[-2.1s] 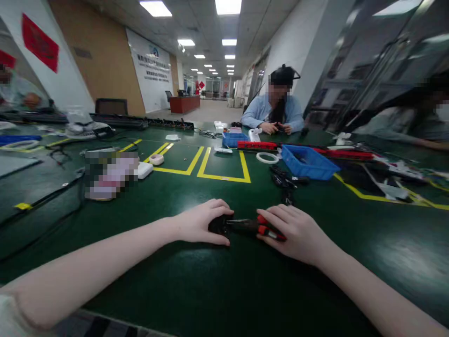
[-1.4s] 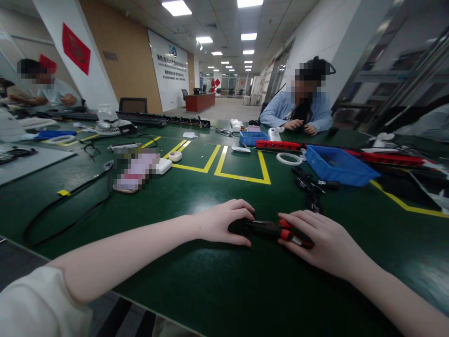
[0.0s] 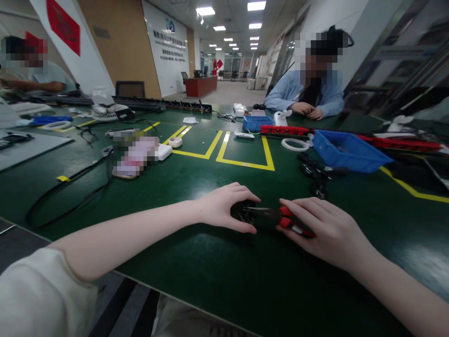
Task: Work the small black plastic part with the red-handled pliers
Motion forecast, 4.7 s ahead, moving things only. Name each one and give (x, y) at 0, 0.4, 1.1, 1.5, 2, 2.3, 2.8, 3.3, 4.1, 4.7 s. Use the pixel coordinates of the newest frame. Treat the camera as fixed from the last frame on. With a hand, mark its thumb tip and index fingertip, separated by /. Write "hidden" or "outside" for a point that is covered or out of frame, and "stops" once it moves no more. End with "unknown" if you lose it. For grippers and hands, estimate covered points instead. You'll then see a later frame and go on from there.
left hand: (254, 235)/(264, 205) (254, 237)/(265, 207) (253, 235)/(264, 210) (253, 233)/(253, 207) (252, 234)/(254, 211) (247, 229)/(257, 213) (247, 218)/(251, 216) stops

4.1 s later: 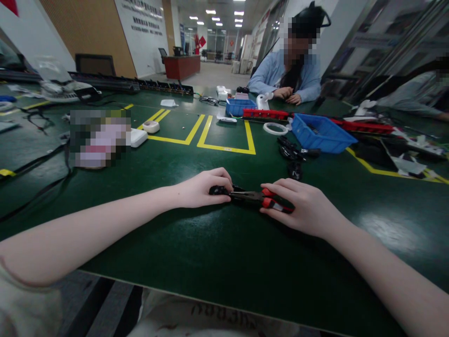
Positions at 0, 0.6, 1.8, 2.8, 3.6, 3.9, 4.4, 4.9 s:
left hand: (229, 200)/(231, 197) (228, 201)/(233, 197) (229, 201)/(241, 189) stops

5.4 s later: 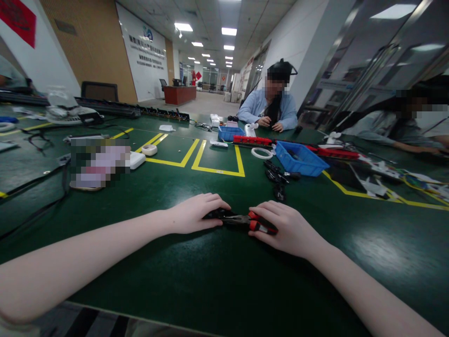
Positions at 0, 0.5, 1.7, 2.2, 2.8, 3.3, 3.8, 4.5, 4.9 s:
left hand: (220, 222)/(232, 211) (220, 223)/(231, 211) (219, 223)/(230, 210) (220, 223)/(231, 211) (220, 222)/(226, 218) (221, 222)/(224, 222) (220, 222)/(225, 221) (220, 221)/(225, 217) (220, 220)/(225, 215)

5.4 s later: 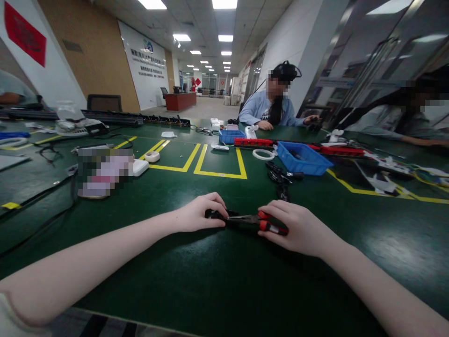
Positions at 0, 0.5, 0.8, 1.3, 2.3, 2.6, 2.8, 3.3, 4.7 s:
left hand: (224, 225)/(228, 220) (224, 226)/(227, 222) (224, 227)/(228, 223) (224, 227)/(231, 224) (219, 221)/(230, 222) (225, 234)/(229, 222) stops

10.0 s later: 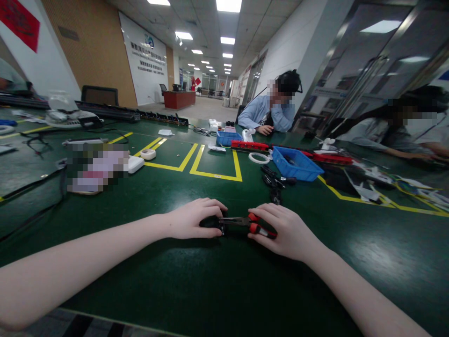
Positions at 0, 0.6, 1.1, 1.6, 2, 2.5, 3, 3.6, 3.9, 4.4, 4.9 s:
small black plastic part: (213, 224) (212, 223) (213, 222) (215, 224) (215, 223) (212, 219) (212, 217) stops
left hand: (220, 235)/(221, 225) (219, 236)/(219, 227) (218, 237)/(220, 228) (213, 227)/(221, 225) (215, 230)/(218, 226) (214, 231)/(219, 225) (215, 228)/(214, 223) (216, 226)/(216, 221) stops

